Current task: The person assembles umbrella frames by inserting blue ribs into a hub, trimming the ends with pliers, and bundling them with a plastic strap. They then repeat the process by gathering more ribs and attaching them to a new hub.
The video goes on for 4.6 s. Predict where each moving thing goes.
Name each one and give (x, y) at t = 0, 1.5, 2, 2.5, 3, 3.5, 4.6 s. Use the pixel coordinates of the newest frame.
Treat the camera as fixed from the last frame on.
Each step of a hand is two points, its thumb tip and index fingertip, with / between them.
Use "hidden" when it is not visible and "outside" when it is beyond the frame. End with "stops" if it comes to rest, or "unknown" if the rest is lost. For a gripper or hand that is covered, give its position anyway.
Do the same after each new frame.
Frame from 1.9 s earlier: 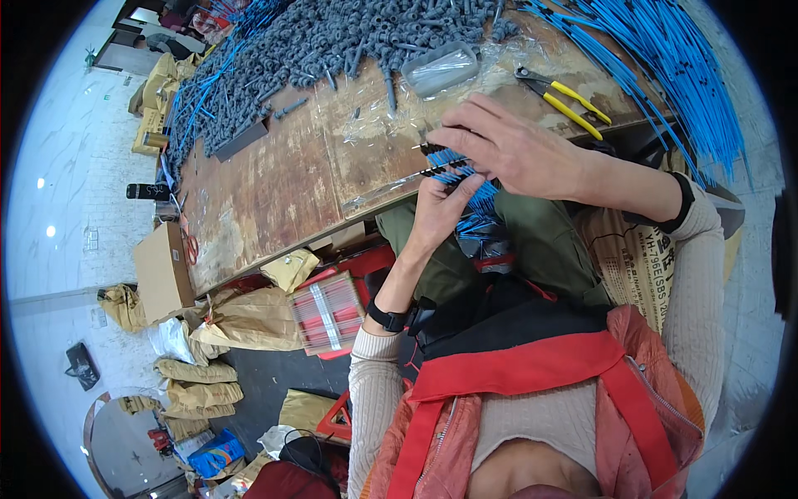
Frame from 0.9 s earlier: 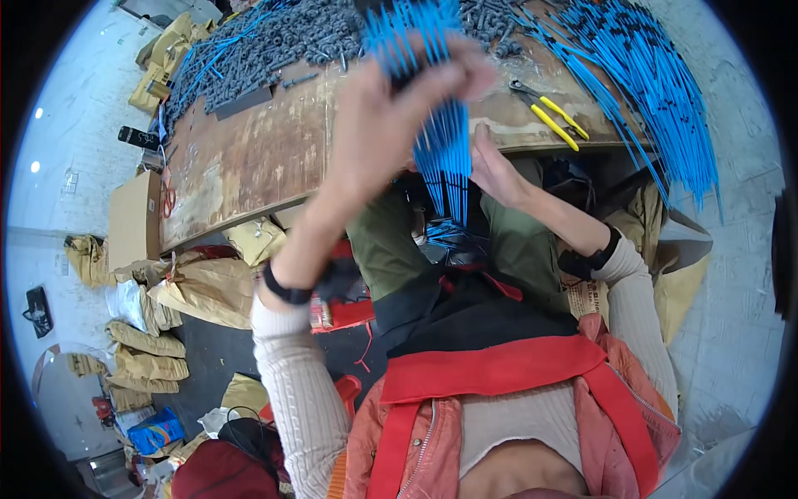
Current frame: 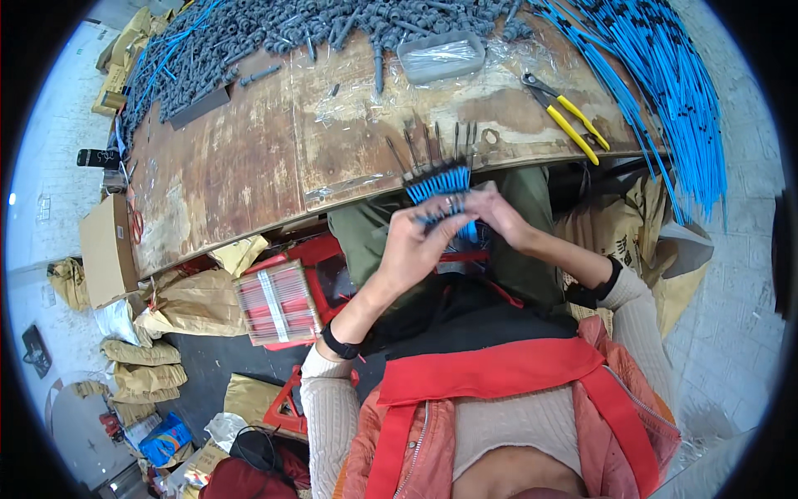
left hand: (461, 222)/(473, 203) (445, 198)/(459, 158) (449, 197)/(460, 158) (443, 203)/(458, 158) unknown
right hand: (479, 187)/(447, 198) (509, 134)/(484, 112) (441, 49)/(444, 48) (481, 126)/(456, 109) (477, 129)/(450, 108) (462, 115)/(450, 103) (476, 116)/(465, 104)

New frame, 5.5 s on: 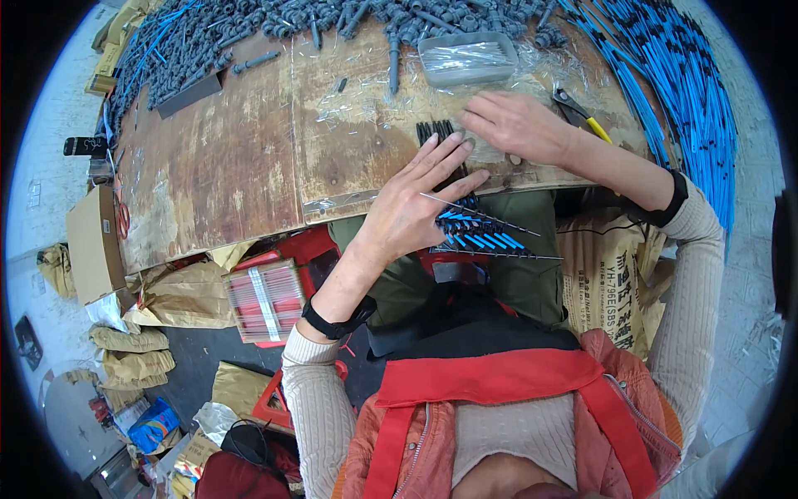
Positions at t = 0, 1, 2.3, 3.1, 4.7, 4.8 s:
bundle of blue umbrella ribs: (461, 217) (475, 241) (468, 222) (469, 223) (458, 213) (456, 211)
gray plastic umbrella hub: hidden hidden (388, 96) (429, 119) (407, 127) (406, 126)
left hand: (459, 210)/(488, 174) (492, 230)/(489, 202) (406, 112)/(390, 74) (411, 130)/(418, 104) (414, 149)/(392, 109) (414, 148)/(392, 108)
right hand: (483, 134)/(462, 116) (456, 239)/(441, 210) (446, 217)/(435, 199) (449, 201)/(437, 179) (461, 190)/(462, 164) (460, 189)/(461, 162)

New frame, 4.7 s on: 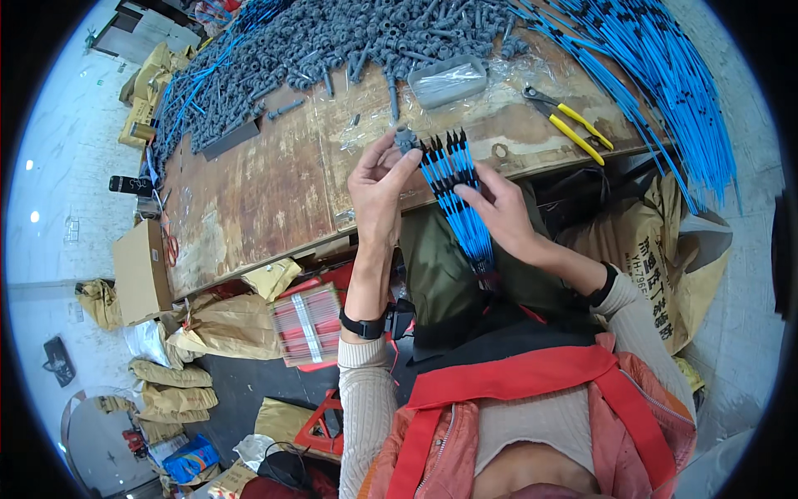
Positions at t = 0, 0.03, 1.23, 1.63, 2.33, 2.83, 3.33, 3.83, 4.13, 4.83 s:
bundle of blue umbrella ribs: (460, 206) (459, 205) (457, 207) (453, 219) (454, 217) (465, 209) (461, 214) (459, 217) (454, 221) (465, 223)
gray plastic umbrella hub: (407, 141) (405, 140) (402, 137) (386, 151) (394, 149) (414, 145) (416, 151) (413, 154) (398, 159) (414, 151)
left hand: (413, 156)/(394, 130) (413, 155)/(394, 130) (402, 160)/(393, 134) (383, 172)/(383, 138) (393, 168)/(396, 138) (413, 162)/(414, 132) (413, 171)/(411, 139) (405, 173)/(406, 142) (390, 177)/(396, 147) (411, 178)/(404, 149)
right hand: (459, 186)/(457, 166) (458, 186)/(456, 165) (452, 182)/(444, 173) (442, 187)/(446, 186) (443, 189)/(434, 174) (451, 195)/(447, 177) (447, 195)/(439, 185) (444, 200)/(437, 194) (439, 204)/(434, 201) (449, 209)/(443, 208)

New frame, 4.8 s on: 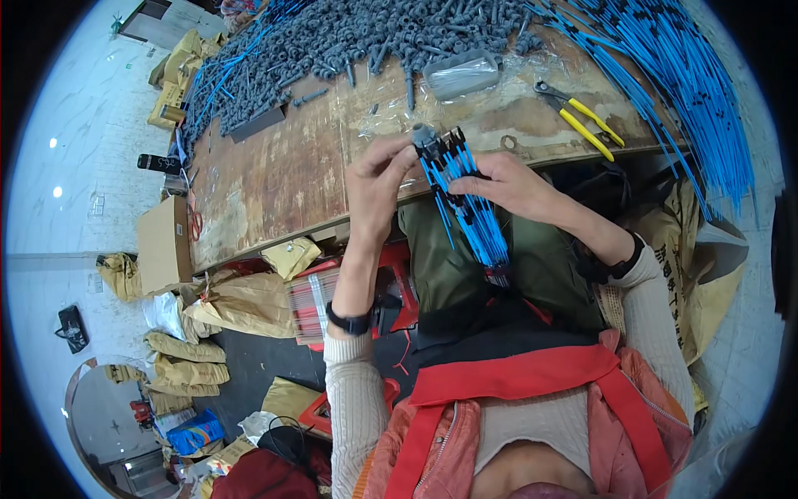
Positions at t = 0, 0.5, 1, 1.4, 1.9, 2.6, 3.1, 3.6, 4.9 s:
bundle of blue umbrella ribs: (469, 207) (467, 227) (456, 237) (453, 231) (438, 239) (421, 270) (433, 250) (428, 233) (458, 237)
gray plastic umbrella hub: (423, 136) (411, 160) (390, 167) (393, 174) (380, 185) (357, 242) (375, 208) (378, 210) (405, 225)
left hand: (418, 160)/(414, 134) (426, 173)/(414, 160) (397, 178)/(406, 157) (408, 184)/(406, 163) (392, 194)/(398, 171) (376, 234)/(374, 225) (410, 221)/(403, 204) (414, 205)/(405, 200) (434, 213)/(429, 210)
right hand: (453, 192)/(450, 192) (447, 206)/(447, 202) (432, 209)/(439, 211) (427, 214)/(438, 212) (429, 215)/(434, 211) (414, 249)/(411, 242) (431, 232)/(428, 223) (522, 169)/(532, 171) (573, 123)/(579, 100)

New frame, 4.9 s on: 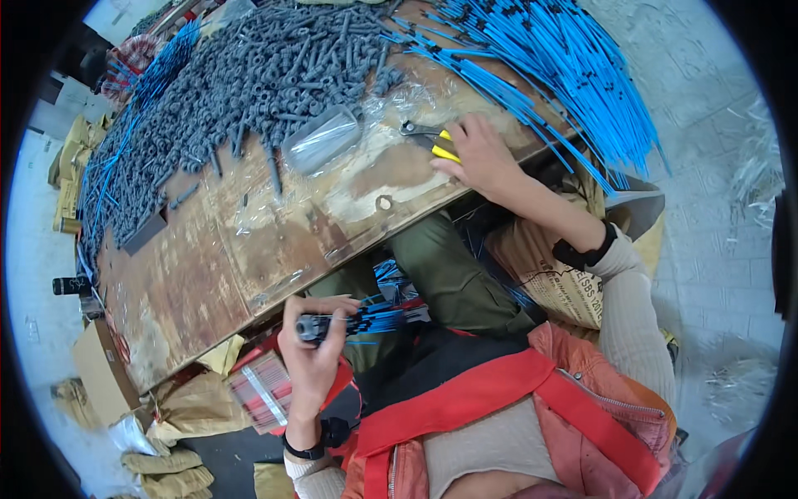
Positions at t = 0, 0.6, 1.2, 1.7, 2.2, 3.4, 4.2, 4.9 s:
bundle of blue umbrella ribs: (364, 322) (360, 344) (362, 361) (356, 338) (349, 320) (352, 320) (348, 327) (347, 334)
gray plastic umbrella hub: (309, 328) (322, 330) (331, 352) (320, 312) (310, 290) (317, 295) (298, 306) (299, 309)
yellow-handled pliers: (439, 141) (354, 294) (373, 336) (366, 295) (356, 267) (362, 271) (368, 290) (376, 298)
left hand: (333, 307)/(328, 305) (343, 325)/(328, 320) (355, 351)/(338, 340) (348, 312)/(339, 287) (355, 300)/(331, 260) (360, 290)/(338, 285) (338, 303)/(321, 288) (343, 316)/(326, 285)
right hand: (453, 151)/(455, 124) (382, 281)/(323, 273) (416, 331)/(382, 315) (394, 285)/(366, 262) (383, 269)/(354, 233) (373, 282)/(405, 266) (380, 299)/(381, 287) (398, 295)/(369, 283)

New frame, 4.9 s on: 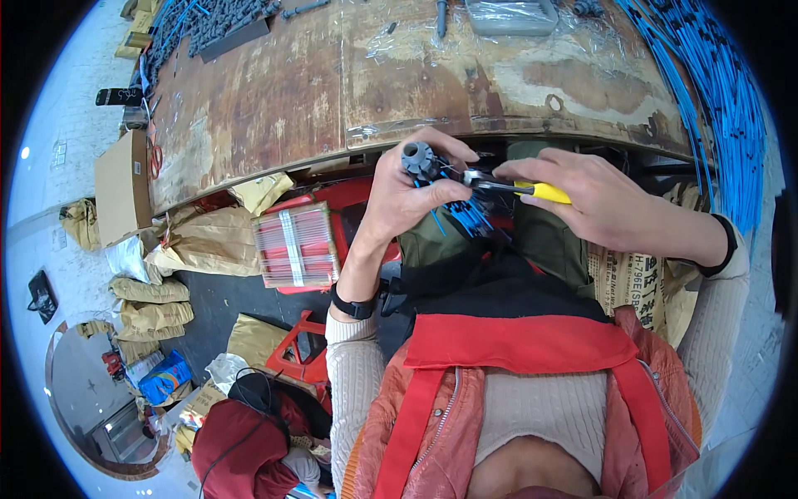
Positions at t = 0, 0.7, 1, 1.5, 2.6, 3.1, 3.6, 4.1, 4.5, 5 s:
bundle of blue umbrella ribs: (461, 212) (466, 211) (466, 216) (468, 211) (464, 209) (457, 220) (461, 219) (334, 237) (584, 239) (529, 211)
gray plastic umbrella hub: (418, 158) (434, 151) (449, 159) (458, 153) (438, 147) (421, 168) (432, 167) (133, 315) (343, 212) hidden
yellow-handled pliers: (519, 188) (517, 167) (537, 195) (541, 200) (527, 169) (513, 197) (520, 189) (604, 151) (653, 130) (653, 130)
left hand: (471, 189)/(461, 148) (482, 191)/(481, 151) (489, 200)/(487, 155) (498, 195)/(500, 144) (493, 189)/(475, 132) (475, 208)/(455, 175) (485, 204)/(467, 173) (136, 280)/(158, 263) (327, 201)/(335, 165) (439, 242)/(444, 226)
right hand: (535, 198)/(509, 170) (547, 177)/(513, 137) (544, 219)/(519, 173) (545, 234)/(537, 209) (536, 181)/(549, 157) (515, 208)/(541, 219) (523, 212)/(562, 207) (573, 157)/(586, 115) (531, 264)/(530, 220) (498, 272)/(486, 246)

